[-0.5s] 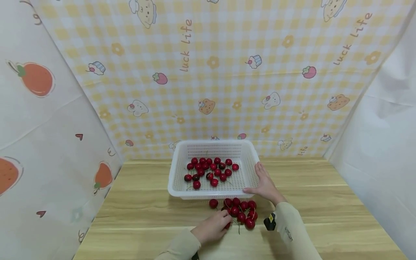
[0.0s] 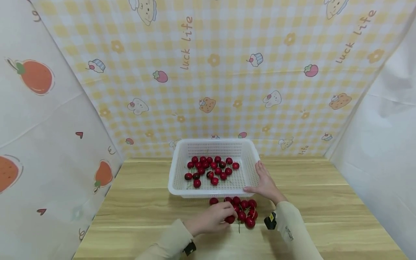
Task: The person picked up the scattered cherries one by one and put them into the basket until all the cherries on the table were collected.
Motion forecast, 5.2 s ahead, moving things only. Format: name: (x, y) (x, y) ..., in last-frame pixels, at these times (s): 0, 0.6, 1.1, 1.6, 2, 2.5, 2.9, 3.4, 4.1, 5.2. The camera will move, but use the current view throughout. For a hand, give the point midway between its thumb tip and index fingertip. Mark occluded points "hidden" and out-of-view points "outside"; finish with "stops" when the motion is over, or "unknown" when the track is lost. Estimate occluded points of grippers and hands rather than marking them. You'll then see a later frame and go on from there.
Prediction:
red cherry: (229, 219) (228, 158) (232, 156) (239, 179) stops
red cherry: (250, 222) (250, 222) (250, 222) (250, 222) (250, 222) (250, 222) (250, 223) (251, 226) (253, 227) (233, 159)
left hand: (231, 223) (230, 163) (229, 163) (233, 165) (235, 166) (237, 216) (247, 230) (251, 231) (253, 229) (233, 165)

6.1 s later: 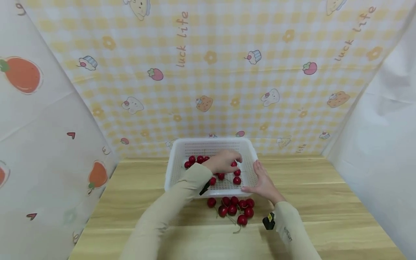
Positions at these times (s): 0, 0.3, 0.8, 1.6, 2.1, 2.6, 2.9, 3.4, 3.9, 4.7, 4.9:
red cherry: (242, 220) (242, 220) (244, 223) (248, 226) (235, 185) (227, 156) (229, 156) (236, 160) stops
left hand: (238, 168) (250, 202) (247, 231) (248, 230) (235, 191) (227, 160) (227, 162) (229, 157) (183, 175) stops

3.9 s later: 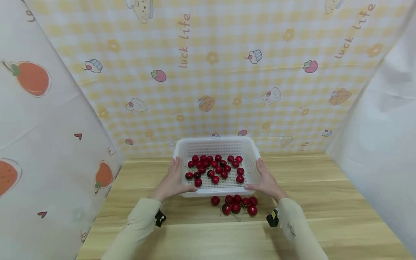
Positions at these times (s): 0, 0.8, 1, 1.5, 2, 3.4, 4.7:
red cherry: (252, 210) (252, 210) (252, 210) (252, 210) (251, 212) (237, 147) (228, 163)
right hand: (249, 175) (249, 175) (248, 173) (244, 207) (246, 216) (232, 152) (223, 152)

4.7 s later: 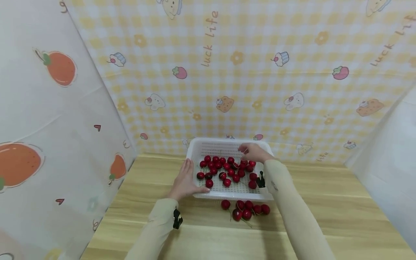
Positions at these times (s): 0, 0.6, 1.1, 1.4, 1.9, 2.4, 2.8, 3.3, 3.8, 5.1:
red cherry: (247, 214) (247, 214) (247, 216) (246, 216) (250, 214) (258, 179) (248, 145) (255, 160) (257, 172) (257, 172)
right hand: (238, 156) (249, 209) (243, 224) (241, 220) (245, 217) (252, 182) (245, 149) (255, 164) (250, 159) (232, 227)

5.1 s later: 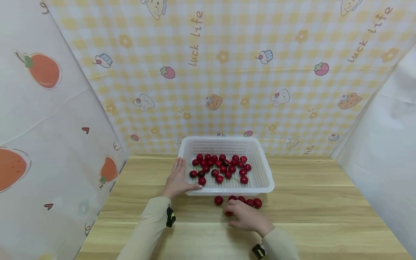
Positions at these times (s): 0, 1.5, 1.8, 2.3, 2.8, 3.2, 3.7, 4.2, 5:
dark red cherry: (229, 212) (236, 161) (237, 142) (235, 150) hidden hidden hidden hidden hidden
right hand: (224, 222) (232, 167) (234, 145) (233, 153) (229, 155) (226, 145) (227, 203) (226, 210) (229, 208)

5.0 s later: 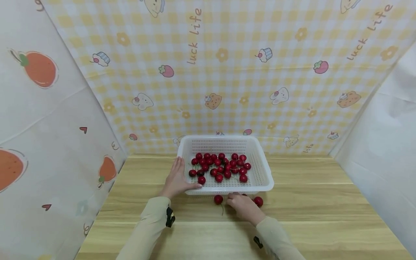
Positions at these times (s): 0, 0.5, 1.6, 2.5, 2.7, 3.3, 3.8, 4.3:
red cherry: (232, 199) (234, 183) stops
red cherry: (249, 202) (249, 202) (249, 202) hidden hidden (250, 204) (251, 206) (251, 211)
right hand: (229, 207) (229, 188) (230, 170) (242, 206) (243, 221) (245, 211) (248, 209) (249, 215)

